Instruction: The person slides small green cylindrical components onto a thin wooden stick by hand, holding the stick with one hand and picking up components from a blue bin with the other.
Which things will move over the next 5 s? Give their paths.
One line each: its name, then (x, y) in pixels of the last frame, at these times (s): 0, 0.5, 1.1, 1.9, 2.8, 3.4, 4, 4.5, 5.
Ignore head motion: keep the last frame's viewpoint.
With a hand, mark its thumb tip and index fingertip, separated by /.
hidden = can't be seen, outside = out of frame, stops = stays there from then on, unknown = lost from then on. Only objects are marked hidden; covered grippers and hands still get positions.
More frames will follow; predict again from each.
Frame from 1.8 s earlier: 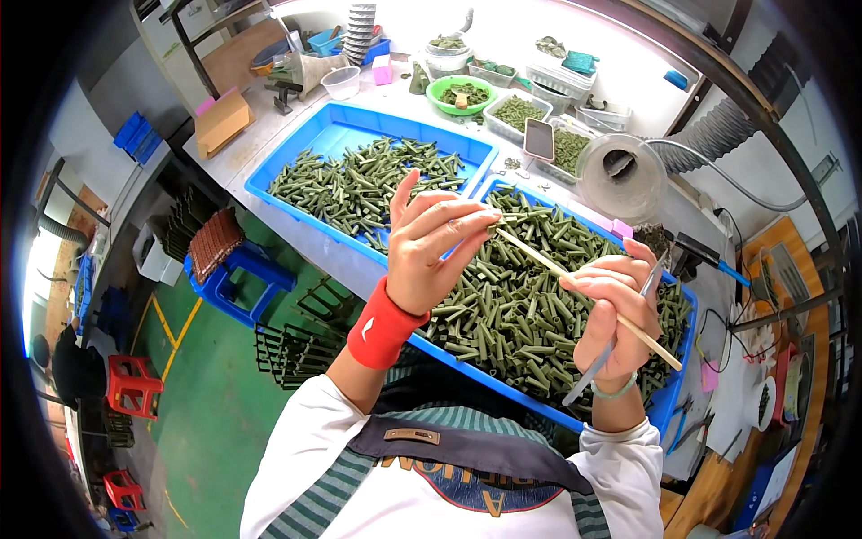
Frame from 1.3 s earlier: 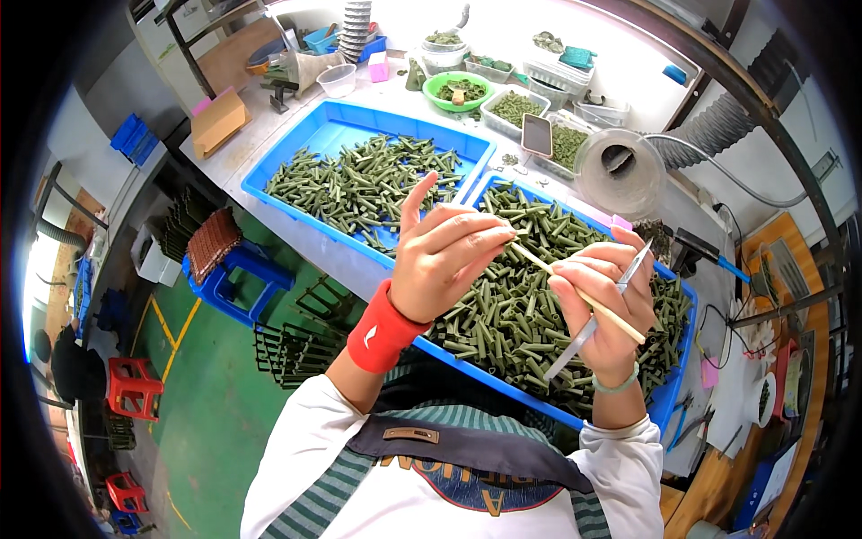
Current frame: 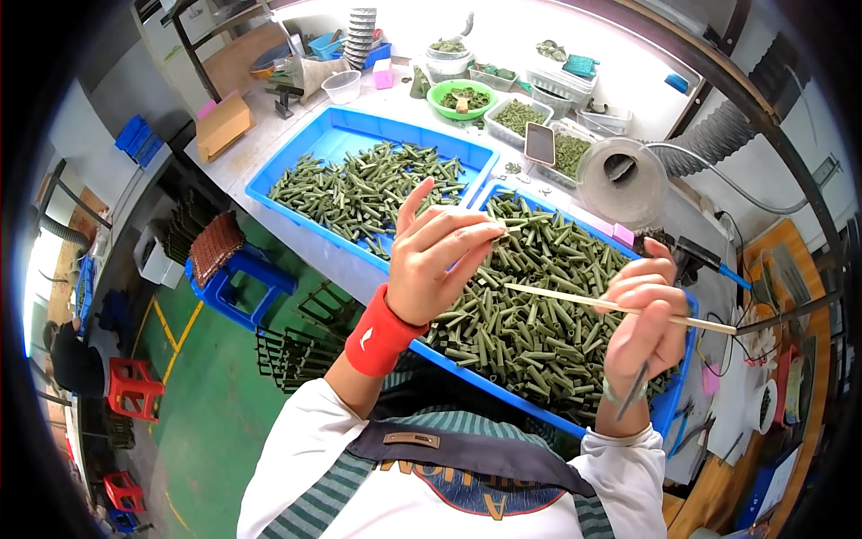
thin wooden stick: (620, 307) (656, 300) (652, 301) (635, 298) (597, 280) (615, 282) (611, 279) (585, 262) (615, 300)
slim metal blade tool: (645, 364) (658, 378) (658, 377) (649, 360) (625, 328) (640, 328) (636, 322) (600, 293) (633, 355)
small green cylindrical component: (505, 232) (576, 431) (486, 200) (481, 198) (492, 203) hidden hidden hidden hidden
small green cylindrical component: hidden hidden hidden hidden hidden hidden (483, 241) (513, 251) (504, 230)
left hand: (487, 246)/(500, 232) (525, 434)/(539, 454) (469, 210)/(475, 197) (465, 210)/(468, 195) (478, 219)/(486, 208) (477, 266)/(481, 254) (486, 255)/(487, 234) (509, 274)/(513, 240) (491, 249)/(492, 227)
right hand: (658, 302)/(622, 299) (714, 327)/(676, 307) (698, 318)/(666, 302) (667, 304)/(643, 297) (601, 279)/(598, 272) (616, 274)/(612, 274) (613, 267)/(609, 270) (568, 255)/(570, 237) (635, 325)/(615, 297)

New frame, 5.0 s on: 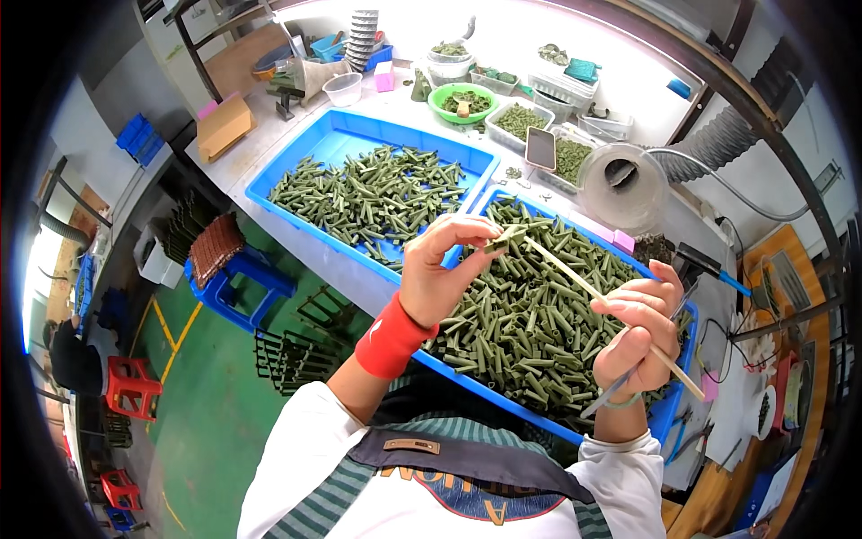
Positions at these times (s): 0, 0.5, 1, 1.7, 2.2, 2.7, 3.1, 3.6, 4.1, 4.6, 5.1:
thin wooden stick: (616, 311) (584, 311) (578, 309) (588, 314) (573, 318) (595, 311) (552, 324) (593, 316) (573, 319) (584, 319) (604, 321)
slim metal blade tool: (633, 367) (613, 348) (607, 344) (617, 346) (596, 340) (616, 339) (575, 336) (620, 345) (602, 339) (609, 346) (628, 352)
small green cylindrical component: (505, 237) (502, 236) (497, 240) (503, 245) (508, 248) (508, 248) (512, 254) (496, 243) stops
left hand: (492, 255)/(493, 234) (486, 251)/(494, 232) (485, 253)/(493, 235) (488, 258)/(497, 242) (491, 258)/(503, 245) (490, 257)/(501, 243) (499, 262)/(506, 250) (480, 255)/(489, 237) (486, 257)/(493, 241) stops
right hand: (636, 337)/(615, 307) (577, 320)/(576, 300) (573, 309)/(570, 298) (570, 313)/(582, 300) (544, 307)/(559, 297) (574, 299)/(582, 294) (517, 316)/(542, 306) (579, 311)/(588, 299) (538, 314)/(557, 299) (542, 318)/(572, 299) (580, 318)/(593, 307)

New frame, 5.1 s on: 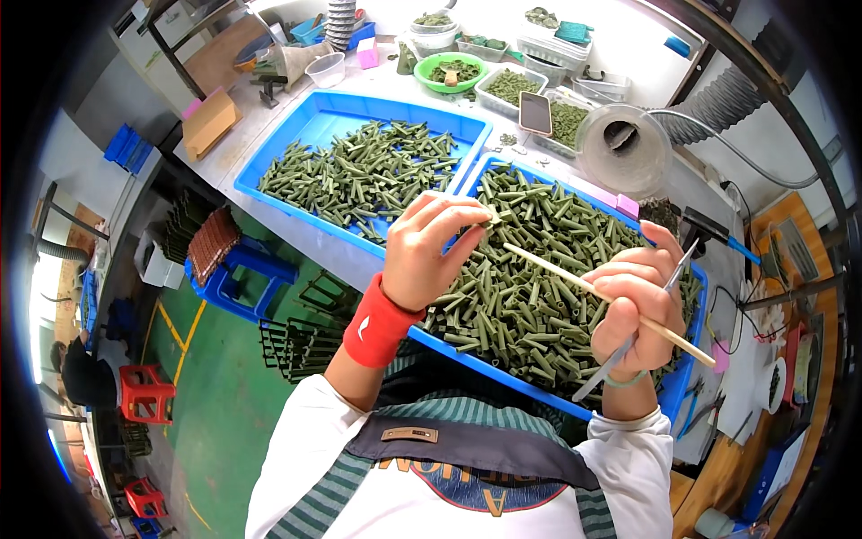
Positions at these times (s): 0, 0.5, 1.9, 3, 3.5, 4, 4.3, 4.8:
thin wooden stick: (610, 298) (593, 285) (577, 290) (578, 298) (599, 289) (584, 289) (579, 292) (539, 296)
slim metal blade tool: (637, 331) (618, 314) (602, 322) (606, 327) (629, 336) (611, 325) (610, 324) (590, 328)
left hand: (483, 230)/(487, 217) (485, 230)/(491, 218) (472, 232)/(482, 216) (475, 231)/(480, 210) (476, 230)/(485, 211) (476, 231)/(489, 214) (473, 229)/(487, 212) (476, 223)/(479, 200)
right hand: (583, 295)/(598, 281) (573, 279)/(581, 267) (568, 283)/(568, 276) (555, 287)/(562, 281) (604, 283)/(594, 277) (576, 274)/(575, 275) (569, 283)/(571, 278) (528, 303)/(532, 286)

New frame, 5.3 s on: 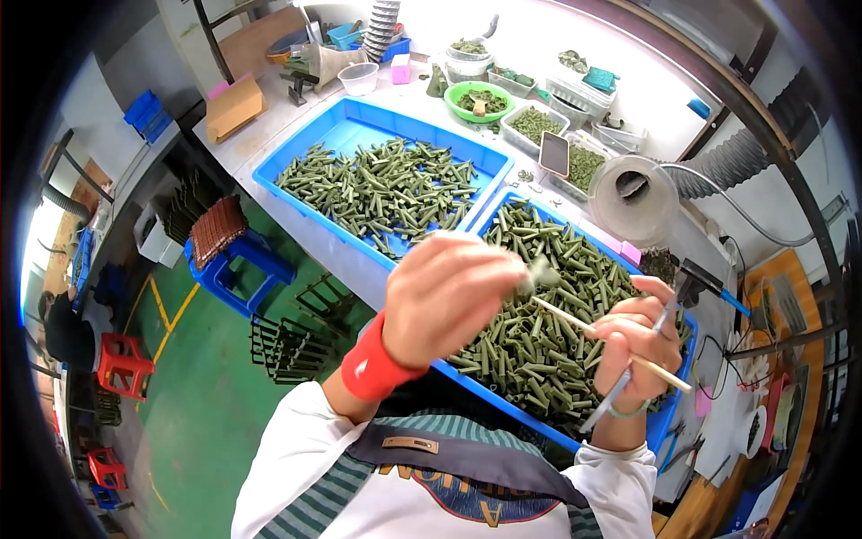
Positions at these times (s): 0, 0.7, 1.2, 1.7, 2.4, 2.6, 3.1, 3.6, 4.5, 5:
thin wooden stick: (612, 341) (642, 331) (634, 333) (636, 330) (635, 322) (623, 318) (597, 329) (583, 335) (595, 326) (582, 335)
slim metal blade tool: (633, 364) (657, 365) (648, 360) (650, 357) (655, 354) (649, 356) (625, 361) (610, 360) (617, 357) (604, 354)
small green cylindrical component: hidden hidden hidden (535, 269) (525, 259) (522, 258) (515, 255) (515, 259) (514, 256) (528, 263)
left hand: (501, 291)/(517, 274) (486, 249)/(486, 235) (516, 273)/(511, 256) (538, 284)/(532, 269) (518, 267)/(526, 235) (513, 267)/(514, 249) (504, 266)/(511, 250) (502, 272)/(512, 254) (499, 268)/(510, 253) (507, 270)/(522, 258)
right hand: (609, 319)/(606, 329) (640, 308)/(638, 318) (622, 309)/(624, 319) (622, 306)/(625, 313) (632, 307)/(632, 307) (627, 319)/(624, 308) (587, 332)/(591, 315) (555, 334)/(574, 322) (584, 320)/(585, 313) (544, 324)/(569, 314)

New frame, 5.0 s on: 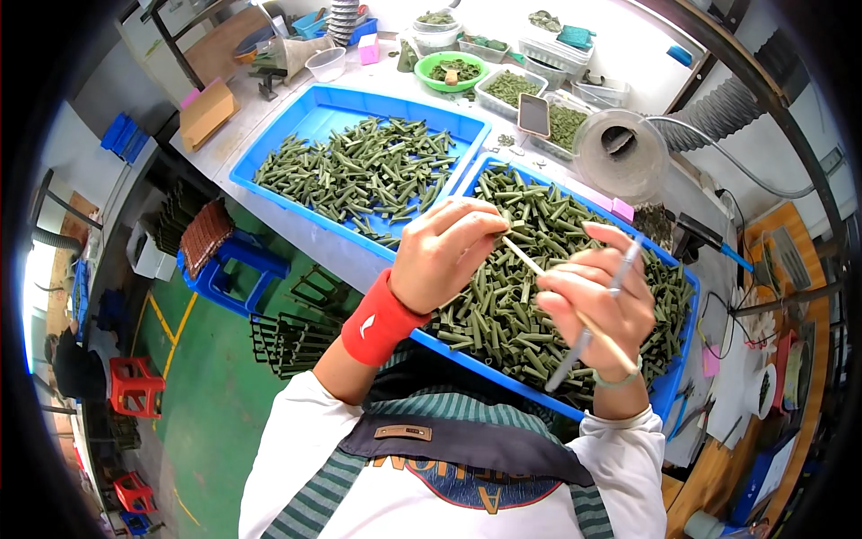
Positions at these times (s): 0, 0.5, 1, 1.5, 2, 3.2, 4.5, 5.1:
thin wooden stick: (570, 300) (588, 291) (544, 305) (588, 296) (568, 304) (572, 295) (572, 315) (590, 318)
slim metal blade tool: (595, 321) (618, 324) (576, 317) (618, 327) (600, 324) (599, 320) (608, 347) (624, 345)
small green cylindrical component: (508, 228) (491, 219) (498, 222) (494, 223) (500, 228) (497, 229) (489, 215) (481, 206)
left hand: (487, 237)/(500, 223) (481, 231)/(484, 212) (481, 235)/(494, 221) (481, 234)/(488, 218) (486, 237)/(492, 224) (486, 240)/(491, 225) (474, 229)/(487, 213) (472, 221)/(473, 201)
right hand: (526, 292)/(552, 278) (569, 290)/(583, 277) (508, 303)/(532, 283) (555, 290)/(568, 277) (529, 298)/(556, 278) (536, 287)/(557, 275) (549, 316)/(562, 295) (585, 329)/(578, 303)

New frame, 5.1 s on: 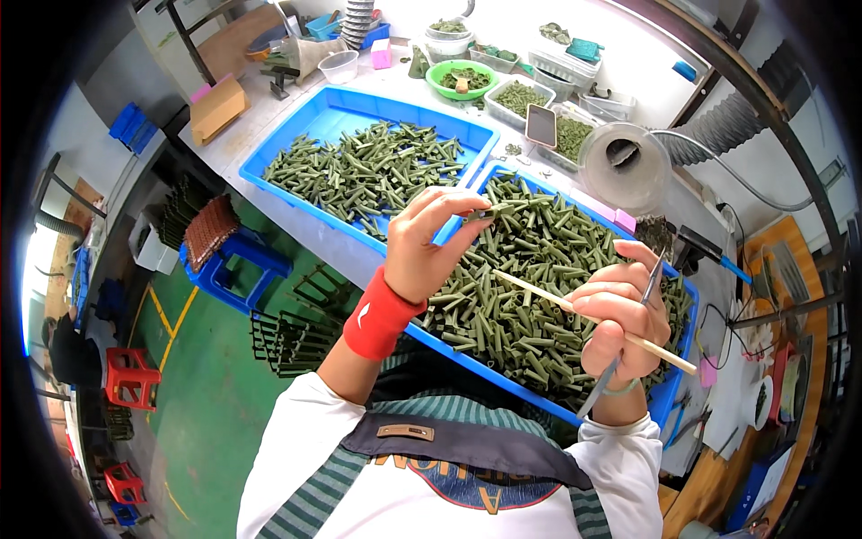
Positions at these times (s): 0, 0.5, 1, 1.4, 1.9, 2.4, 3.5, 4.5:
thin wooden stick: (595, 315) (578, 309) (574, 305) (573, 308) (570, 302) (566, 291) (607, 294) (619, 292)
slim metal blade tool: (626, 341) (613, 345) (609, 340) (604, 339) (607, 345) (597, 325) (635, 333) (644, 332)
left hand: (482, 224)/(484, 205) (477, 215)/(476, 201) (476, 216)/(471, 204) (479, 220)/(477, 207) (476, 224)/(485, 213) (488, 228)/(496, 220) (425, 201)/(425, 186) (480, 264)/(481, 258)
right hand: (591, 325)/(583, 302) (560, 307)/(565, 299) (561, 300)/(567, 295) (557, 306)/(567, 297) (558, 311)/(565, 292) (531, 295)/(546, 277) (598, 280)/(600, 285) (603, 277)/(604, 284)

